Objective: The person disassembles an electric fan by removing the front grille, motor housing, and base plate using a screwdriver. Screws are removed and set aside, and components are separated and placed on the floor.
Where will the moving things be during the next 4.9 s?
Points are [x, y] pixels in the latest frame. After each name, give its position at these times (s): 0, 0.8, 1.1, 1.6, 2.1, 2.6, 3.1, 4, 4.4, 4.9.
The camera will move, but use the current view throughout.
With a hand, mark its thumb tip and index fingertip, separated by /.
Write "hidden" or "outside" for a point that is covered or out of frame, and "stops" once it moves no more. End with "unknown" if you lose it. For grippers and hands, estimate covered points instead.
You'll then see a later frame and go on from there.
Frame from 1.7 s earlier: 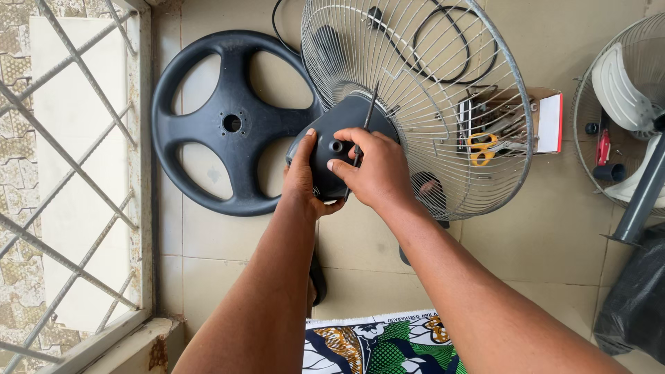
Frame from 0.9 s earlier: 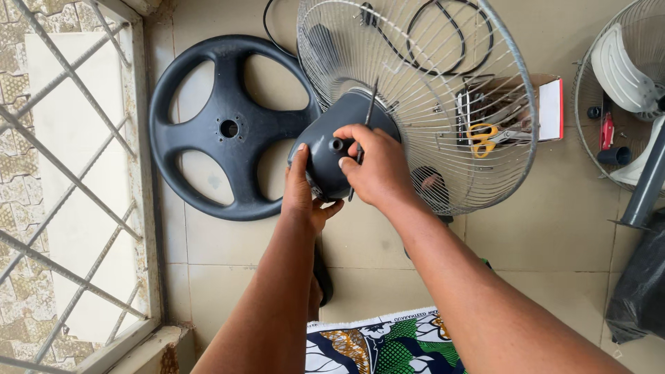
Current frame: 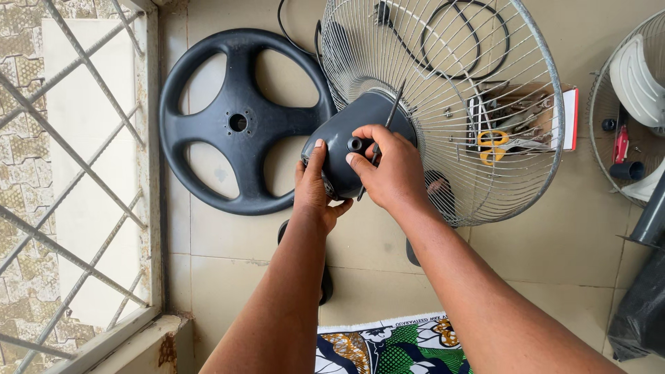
fan motor head with wire rear grille: [387, 125] [419, 117] [418, 113] [395, 136] [375, 135] [380, 128] [366, 133] [348, 129] [347, 124] [317, 115]
black-handled screwdriver: [384, 130] [441, 114] [435, 103] [608, 27] [426, 88] [432, 71] [420, 82] [384, 77] [385, 69] [342, 123]
left hand: [319, 142]/[315, 152] [366, 127]/[327, 143] [349, 122]/[320, 141] [308, 147]/[288, 160] [325, 144]/[302, 124] [341, 178]/[310, 110] [332, 181]/[339, 103] [321, 179]/[320, 106] [298, 151]/[239, 124] [302, 97]/[312, 95]
right hand: [353, 158]/[358, 136] [399, 139]/[407, 117] [424, 141]/[404, 113] [508, 75]/[560, 30] [444, 88]/[420, 138] [457, 81]/[429, 137] [437, 101]/[414, 148] [390, 92]/[377, 144] [397, 86]/[381, 132] [311, 135]/[312, 105]

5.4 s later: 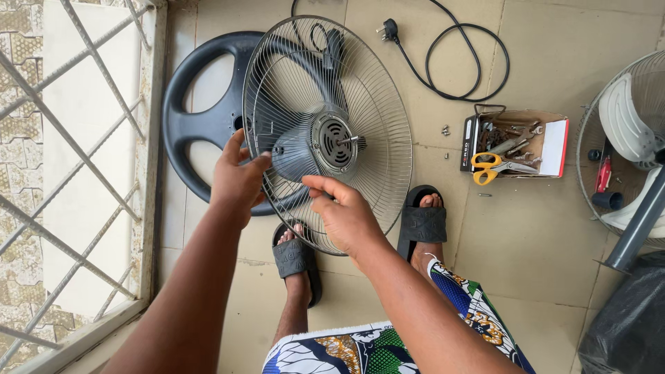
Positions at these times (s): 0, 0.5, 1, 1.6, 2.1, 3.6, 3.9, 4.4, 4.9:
fan motor head with wire rear grille: [325, 140] [319, 141] [320, 140] [322, 137] [315, 154] [324, 155] [324, 155] [322, 159] [319, 159]
black-handled screwdriver: [316, 189] [338, 158] [336, 162] [337, 162] [324, 169] [319, 183] [328, 197] [316, 189] [327, 199]
left hand: [269, 158]/[244, 133] [262, 195]/[234, 154] [262, 191]/[260, 176] [282, 229]/[273, 211] [239, 223]/[205, 207] [291, 210]/[290, 167] [284, 207]/[291, 171] stops
right hand: [315, 202]/[306, 180] [345, 166]/[349, 157] [341, 173]/[339, 159] [344, 168]/[342, 160] [320, 178]/[320, 169] [321, 189]/[319, 195] [321, 181]/[305, 193] [321, 191]/[332, 196] [311, 189]/[312, 190]

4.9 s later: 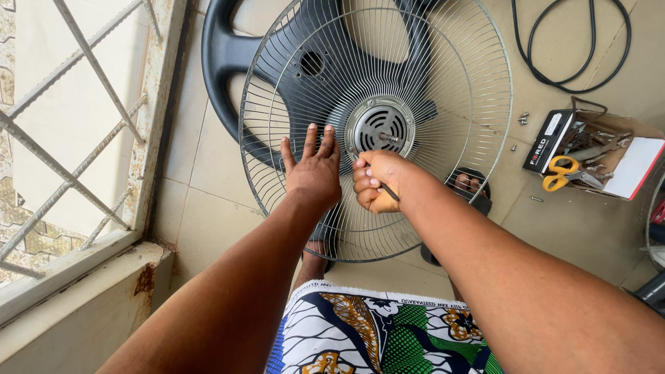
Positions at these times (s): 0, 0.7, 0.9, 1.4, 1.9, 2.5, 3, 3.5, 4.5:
black-handled screwdriver: [376, 180] [361, 159] [368, 161] [406, 178] [408, 159] [408, 157] [411, 127] [402, 159] [412, 106]
left hand: [320, 179]/[336, 139] [324, 183]/[337, 136] [328, 187]/[336, 135] [345, 200]/[330, 130] [340, 191]/[332, 135] [343, 193]/[332, 137] [339, 193]/[334, 136] stops
right hand: [358, 162]/[363, 164] [367, 158]/[375, 164] [369, 163]/[371, 187] [399, 176]/[399, 176] [406, 169]/[408, 162] [407, 170]/[408, 164] [405, 120]/[403, 140] [394, 120]/[383, 141] [385, 124]/[396, 122]

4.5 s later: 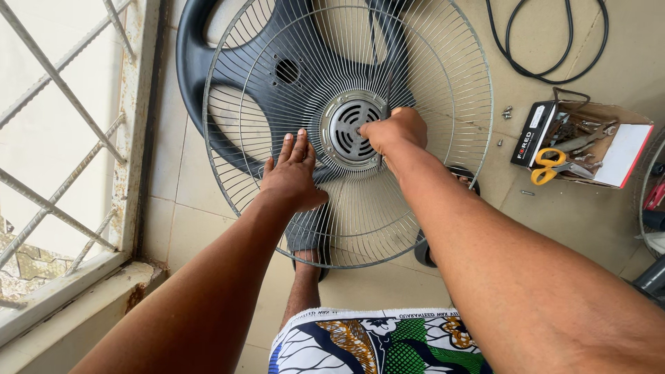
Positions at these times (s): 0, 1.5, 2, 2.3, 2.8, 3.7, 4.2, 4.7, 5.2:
fan motor head with wire rear grille: [353, 129] [362, 138] [354, 143] [370, 149] [414, 141] [516, 203] outside [651, 198] outside
black-handled screwdriver: [389, 110] [395, 143] [362, 176] [347, 199] [346, 202] [655, 165] outside outside outside
left hand: [317, 200]/[312, 142] [300, 177]/[292, 142] [222, 158]/[212, 161] [262, 191]/[263, 178] [327, 160]/[311, 161] [264, 173]/[239, 211] [358, 146]/[329, 147] [427, 153]/[319, 150] [431, 119]/[325, 113]
right hand: [363, 130]/[374, 127] [385, 163]/[394, 150] [351, 193]/[359, 167] [337, 213]/[338, 198] [333, 228]/[348, 185] [625, 137]/[514, 185] outside outside/[638, 169] outside

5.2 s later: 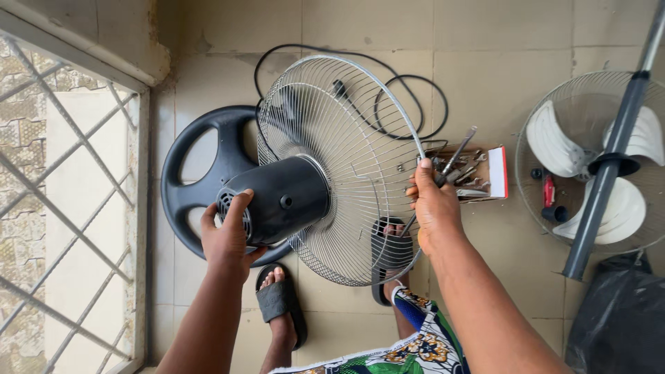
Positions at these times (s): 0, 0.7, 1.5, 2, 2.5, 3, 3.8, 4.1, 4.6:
fan motor head with wire rear grille: [317, 185] [353, 79] [418, 30] [410, 32] [385, 4] stops
black-handled screwdriver: [441, 178] [415, 52] [390, 13] [365, 6] [417, 51] [580, 177] [508, 189] [459, 183] [447, 213]
left hand: [248, 194]/[218, 203] [330, 90]/[323, 97] [390, 28]/[377, 38] [339, 37]/[336, 45] [343, 40]/[344, 48] [425, 129]/[422, 117] [466, 169]/[462, 157] [385, 184]/[378, 170] [359, 196]/[356, 179]
right hand: [423, 161]/[412, 178] [392, 47]/[396, 73] [385, 19]/[389, 18] [367, 23]/[374, 6] [404, 58]/[402, 50] [544, 202]/[531, 179] [487, 204]/[475, 194] [450, 204]/[442, 188] [441, 236]/[433, 218]

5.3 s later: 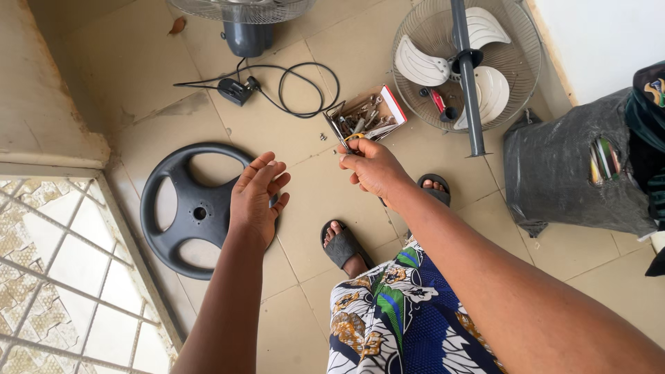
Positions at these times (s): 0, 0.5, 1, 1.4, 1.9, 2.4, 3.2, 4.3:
black-handled screwdriver: [348, 151] [472, 149] [513, 129] [484, 132] [489, 104] [501, 119] hidden [272, 207]
fan stand pole: [465, 64] [465, 64] [465, 64] [464, 90] [469, 100] [471, 78] [270, 109] [198, 257]
left hand: [274, 167]/[272, 158] [414, 149]/[415, 144] [485, 114]/[485, 111] [439, 98]/[438, 100] [443, 107]/[440, 109] [470, 81]/[460, 85] [323, 93]/[309, 94] [218, 237]/[208, 243]
right hand: [344, 161]/[340, 156] [452, 160]/[449, 158] [505, 141]/[500, 141] [474, 139]/[486, 138] [473, 118]/[484, 119] [486, 136]/[497, 137] [438, 164]/[433, 142] [277, 208]/[277, 203]

